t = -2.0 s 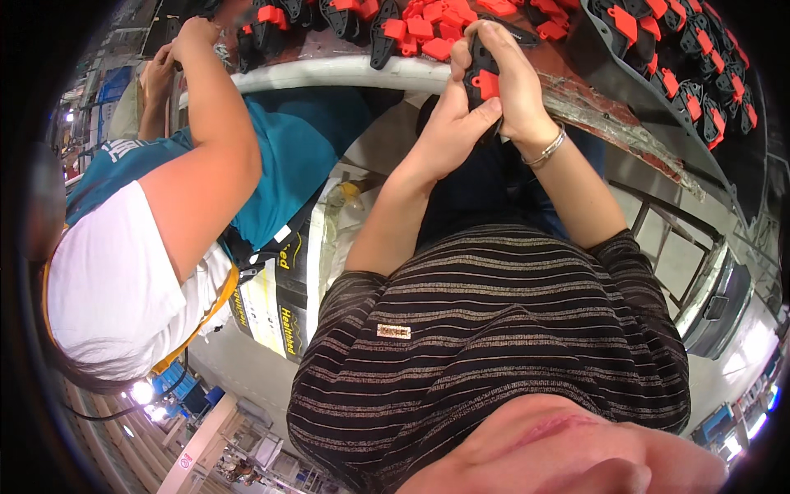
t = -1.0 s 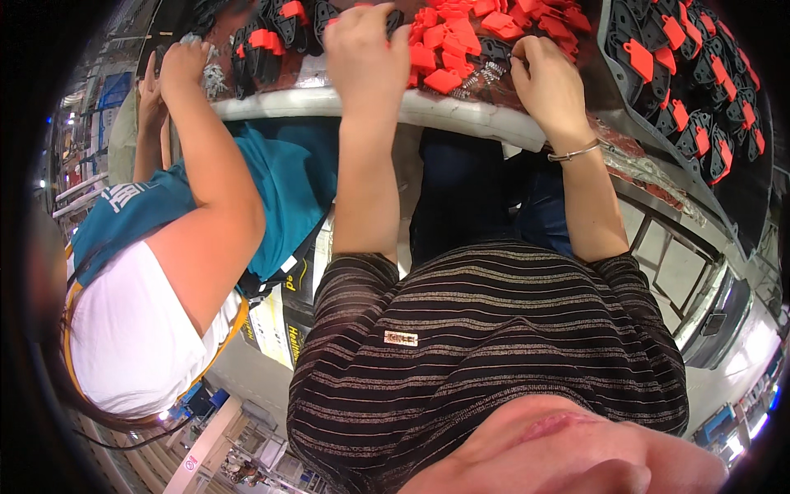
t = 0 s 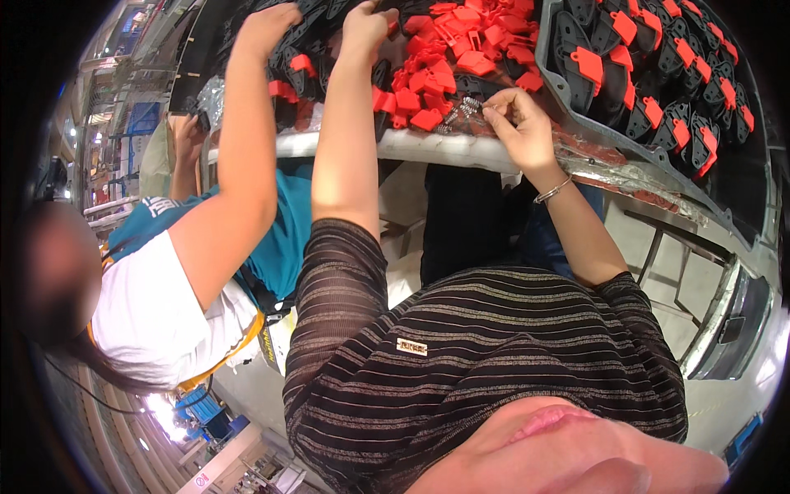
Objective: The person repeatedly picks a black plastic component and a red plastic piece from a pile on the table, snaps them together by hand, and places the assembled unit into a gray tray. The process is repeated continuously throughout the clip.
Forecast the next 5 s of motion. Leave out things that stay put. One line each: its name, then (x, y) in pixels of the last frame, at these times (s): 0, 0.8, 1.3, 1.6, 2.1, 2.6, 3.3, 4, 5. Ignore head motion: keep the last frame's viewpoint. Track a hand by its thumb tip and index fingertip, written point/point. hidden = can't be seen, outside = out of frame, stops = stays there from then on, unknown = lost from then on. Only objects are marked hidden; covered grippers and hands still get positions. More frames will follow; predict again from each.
black plastic base plate: hidden (454, 130) (437, 126) (404, 114) (404, 128) (399, 135) (409, 131) stops
red plastic lever: hidden hidden hidden hidden (471, 47) (485, 46) (450, 124) (439, 129) (445, 130)
small metal spring: (481, 107) (470, 130) (451, 124) hidden hidden hidden hidden hidden hidden
left hand: (394, 12)/(398, 8) (469, 152)/(467, 130) (457, 149)/(455, 131) (420, 125)/(419, 113) (417, 136)/(418, 126) (403, 138)/(408, 129) (426, 140)/(420, 118) (425, 142)/(421, 117) (427, 135)/(417, 118)
right hand: (486, 113)/(492, 107) (480, 133)/(478, 128) (456, 132)/(457, 130) (468, 66)/(481, 52) (478, 56)/(476, 42) (491, 48)/(498, 37) (454, 121)/(451, 110) (440, 131)/(443, 118) (442, 137)/(451, 124)

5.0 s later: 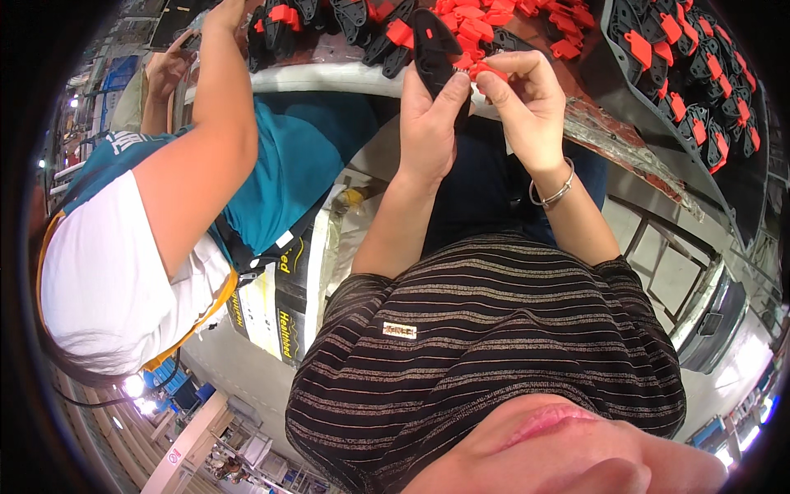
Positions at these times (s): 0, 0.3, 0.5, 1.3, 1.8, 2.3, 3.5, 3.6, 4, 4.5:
black plastic base plate: (438, 62) (451, 66) (462, 69) (438, 65) (438, 72) (445, 76) (487, 86) (485, 88) (454, 70) (464, 79)
red plastic lever: (485, 73) (485, 74) (501, 91) (474, 82) (471, 89) (478, 100) (510, 110) (509, 110) (487, 92) (493, 109)
left hand: (462, 75)/(452, 56) (472, 85)/(463, 58) (479, 87)/(471, 60) (465, 85)/(445, 56) (465, 90)/(444, 58) (469, 106)/(447, 65) (521, 120)/(486, 60) (520, 121)/(482, 64) (483, 92)/(460, 56) (477, 112)/(463, 67)
right hand: (481, 79)/(492, 67) (473, 75)/(482, 64) (509, 38)/(487, 26) (482, 86)/(488, 88) (478, 98)/(485, 98) (483, 107)/(491, 106) (533, 44)/(478, 31) (528, 41)/(470, 30) (495, 55)/(488, 27) (491, 101)/(502, 109)

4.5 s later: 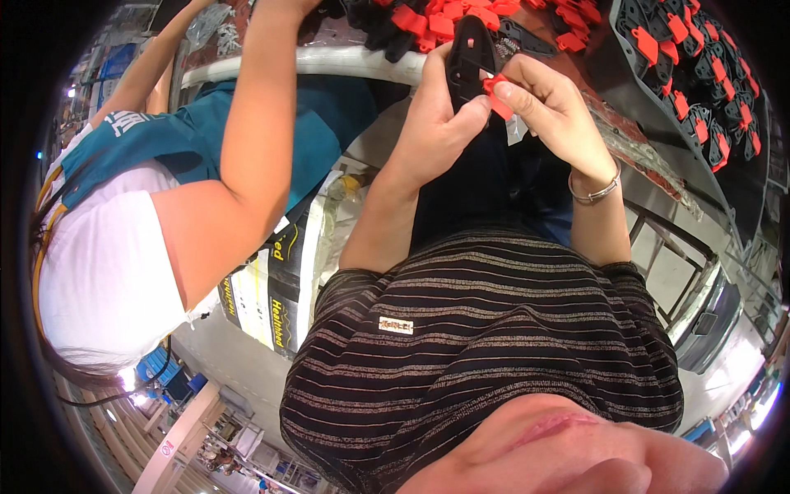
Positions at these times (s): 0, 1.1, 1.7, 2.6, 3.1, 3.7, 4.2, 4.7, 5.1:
black plastic base plate: (470, 65) (466, 69) (472, 68) (502, 80) (507, 77) (349, 19) (393, 17) (401, 10) (409, 8)
red plastic lever: (499, 96) (494, 99) (496, 99) (519, 116) (519, 99) (359, 32) (406, 33) (416, 17) (420, 11)
black buckle with red lever: (399, 22) (399, 22) (399, 22) (399, 22) (399, 22) (399, 22) (422, 37) stops
left hand: (482, 98)/(469, 54) (484, 112)/(467, 58) (485, 110)/(471, 59) (511, 118)/(486, 51) (513, 110)/(496, 47) (355, 28)/(335, 20) (397, 26)/(379, 14) (400, 14)/(393, 2) (399, 11)/outside
right hand: (497, 88)/(508, 97) (490, 94)/(500, 108) (492, 96)/(495, 100) (554, 38)/(495, 27) (551, 26)/(498, 29) (434, 28)/(438, 22) (416, 9)/(431, 11) (431, 1)/(427, 5) (444, 6)/(438, 11)

